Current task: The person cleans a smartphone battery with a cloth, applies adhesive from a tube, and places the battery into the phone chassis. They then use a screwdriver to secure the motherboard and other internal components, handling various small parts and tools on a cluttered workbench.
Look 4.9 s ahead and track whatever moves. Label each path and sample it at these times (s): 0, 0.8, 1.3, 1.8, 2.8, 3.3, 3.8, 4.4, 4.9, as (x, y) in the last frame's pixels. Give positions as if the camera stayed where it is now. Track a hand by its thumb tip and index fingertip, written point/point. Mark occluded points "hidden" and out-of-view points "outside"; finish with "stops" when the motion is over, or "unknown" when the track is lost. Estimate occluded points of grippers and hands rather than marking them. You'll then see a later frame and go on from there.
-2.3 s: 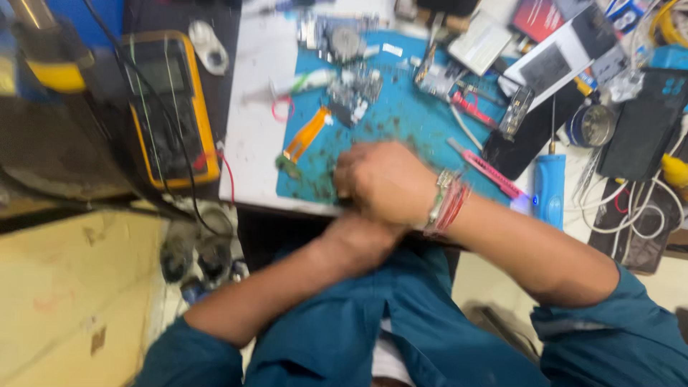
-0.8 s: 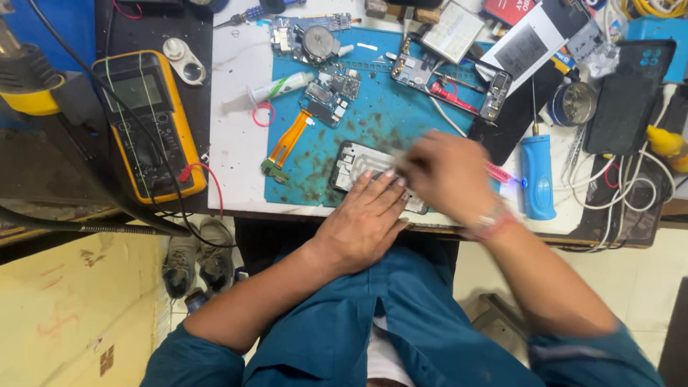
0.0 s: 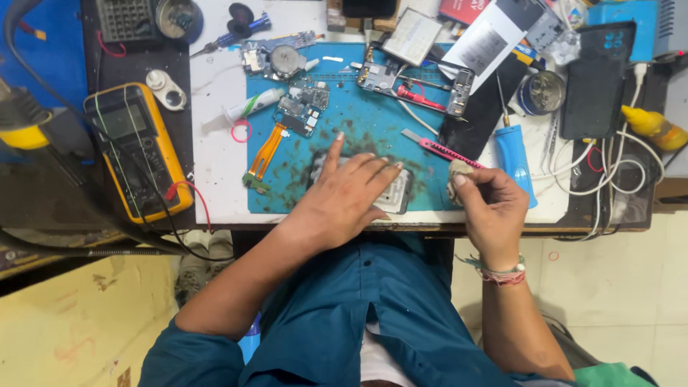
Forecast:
silver and black phone chassis: (363, 185) (359, 157) (365, 182) stops
dirty crumpled cloth: (460, 178) (445, 166) (420, 176) (350, 149) (356, 146) (333, 138) (485, 84) (476, 80) (476, 80)
left hand: (383, 216)/(398, 163) (350, 165)/(343, 141) (350, 227)/(344, 214) (385, 220)/(383, 201) (384, 217)/(381, 198) (383, 221)/(378, 202) (381, 222)/(382, 194) (391, 218)/(387, 190) (392, 215)/(387, 188)
right hand: (460, 180)/(463, 178) (445, 169)/(452, 160) (420, 188)/(427, 160) (354, 151)/(360, 148) (351, 148)/(358, 146) (339, 153)/(336, 148) (498, 120)/(502, 105) (423, 152)/(424, 142) (354, 143)/(351, 138)

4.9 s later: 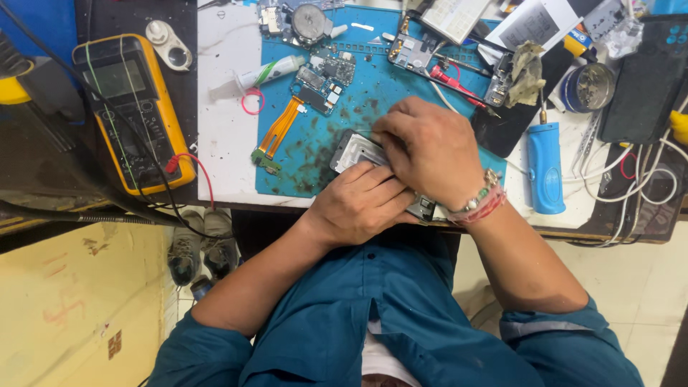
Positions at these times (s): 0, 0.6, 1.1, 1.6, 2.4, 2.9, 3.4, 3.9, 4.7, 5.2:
pink utility knife: hidden hidden (430, 122) (490, 162) (502, 197) (489, 187) (469, 170) (437, 146) (419, 138) (412, 134)
right hand: (381, 136)/(378, 129) (370, 140)/(365, 128) (383, 148)/(385, 145) (440, 181)/(441, 181) (446, 191)/(445, 180) (430, 184)/(428, 172) (410, 167)/(406, 157) (388, 155)/(384, 145) (362, 145)/(361, 136) (356, 138)/(355, 133)

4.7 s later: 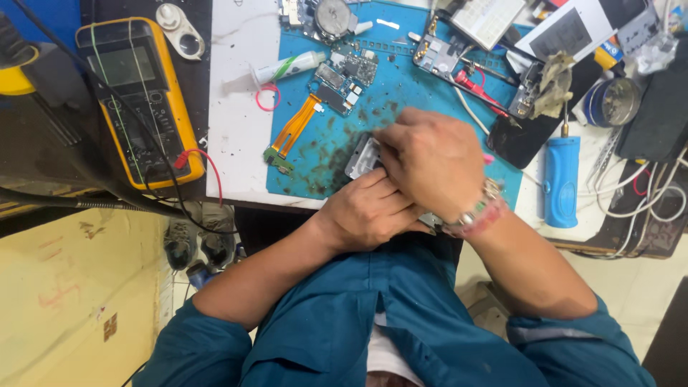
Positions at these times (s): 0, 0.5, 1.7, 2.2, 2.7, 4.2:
pink utility knife: (443, 147) (437, 143) hidden hidden hidden (426, 159)

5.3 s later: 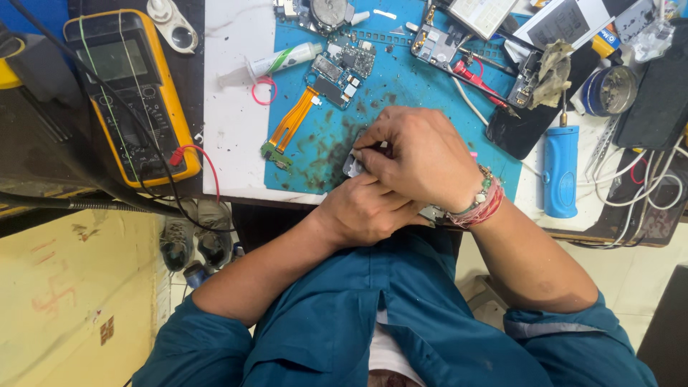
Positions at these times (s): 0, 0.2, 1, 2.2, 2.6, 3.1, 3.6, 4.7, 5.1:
silver and black phone chassis: (392, 180) (393, 179) (396, 180) (473, 145) (449, 126) (403, 155) (408, 165) stops
pink utility knife: (421, 153) (422, 150) (399, 132) (461, 94) stops
yellow and blue adhesive tube: (605, 42) (605, 42) (605, 42) (605, 42) (605, 42) (605, 42) (605, 42) (615, 52) (661, 43)
left hand: (424, 221)/(423, 196) (425, 221)/(425, 195) (416, 218)/(423, 194) (414, 248)/(406, 209) (333, 164)/(316, 136) (344, 174)/(334, 146) (390, 198)/(402, 130) (373, 231)/(372, 227) (359, 236)/(357, 231)
right hand: (364, 157)/(362, 148) (364, 158)/(360, 150) (364, 150)/(371, 135) (480, 155)/(497, 132) (477, 142)/(486, 138) (430, 141)/(436, 131) (513, 139)/(532, 133) (603, 63)/(628, 47) (638, 69)/(679, 29)

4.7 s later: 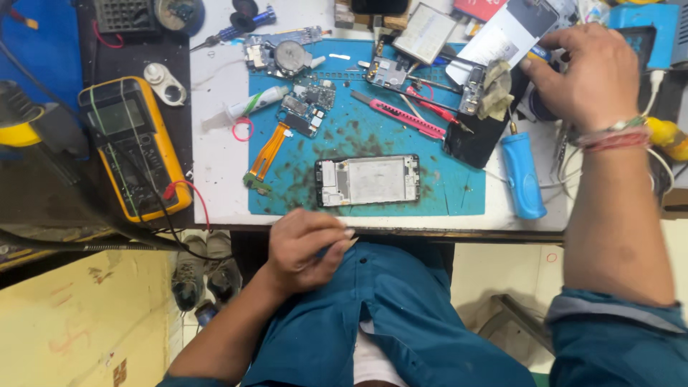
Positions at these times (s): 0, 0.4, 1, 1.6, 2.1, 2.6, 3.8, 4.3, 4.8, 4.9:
yellow and blue adhesive tube: (544, 53) (578, 39) (419, 204) (475, 182) (411, 191) (392, 188) (412, 180) (412, 196) (416, 204) (421, 198)
left hand: (347, 239)/(344, 235) (334, 245)/(331, 240) (364, 204)/(381, 170) (326, 204)/(309, 190) (361, 206)/(335, 191) stops
right hand: (530, 64)/(547, 47) (562, 63)/(586, 25) (392, 219)/(392, 184) (474, 185)/(480, 163) (402, 194)/(412, 174) (386, 192)/(393, 173) (406, 177)/(414, 165) (408, 193)/(412, 184) (409, 198)/(416, 187) (413, 195)/(421, 184)

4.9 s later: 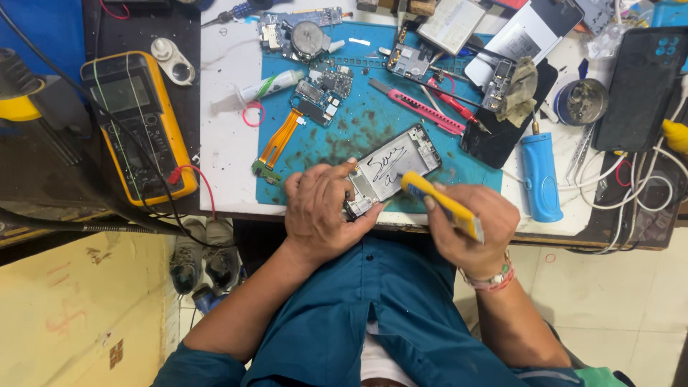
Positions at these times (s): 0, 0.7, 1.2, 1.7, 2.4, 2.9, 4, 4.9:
yellow and blue adhesive tube: (442, 205) (436, 213) (453, 176) (410, 184) (443, 182) (448, 205) (449, 194) (424, 190)
left hand: (376, 206)/(348, 189) (377, 205)/(350, 188) (377, 206)/(348, 190) (378, 203)/(348, 185) (378, 205)/(350, 190) (377, 206)/(350, 192) (367, 204)/(351, 177) (319, 158)/(362, 135)
right hand: (430, 199)/(440, 189) (427, 207)/(435, 201) (441, 166)/(448, 161) (398, 182)/(405, 173) (430, 171)/(440, 167) (431, 194)/(440, 187) (433, 185)/(443, 180) (433, 189)/(428, 169)

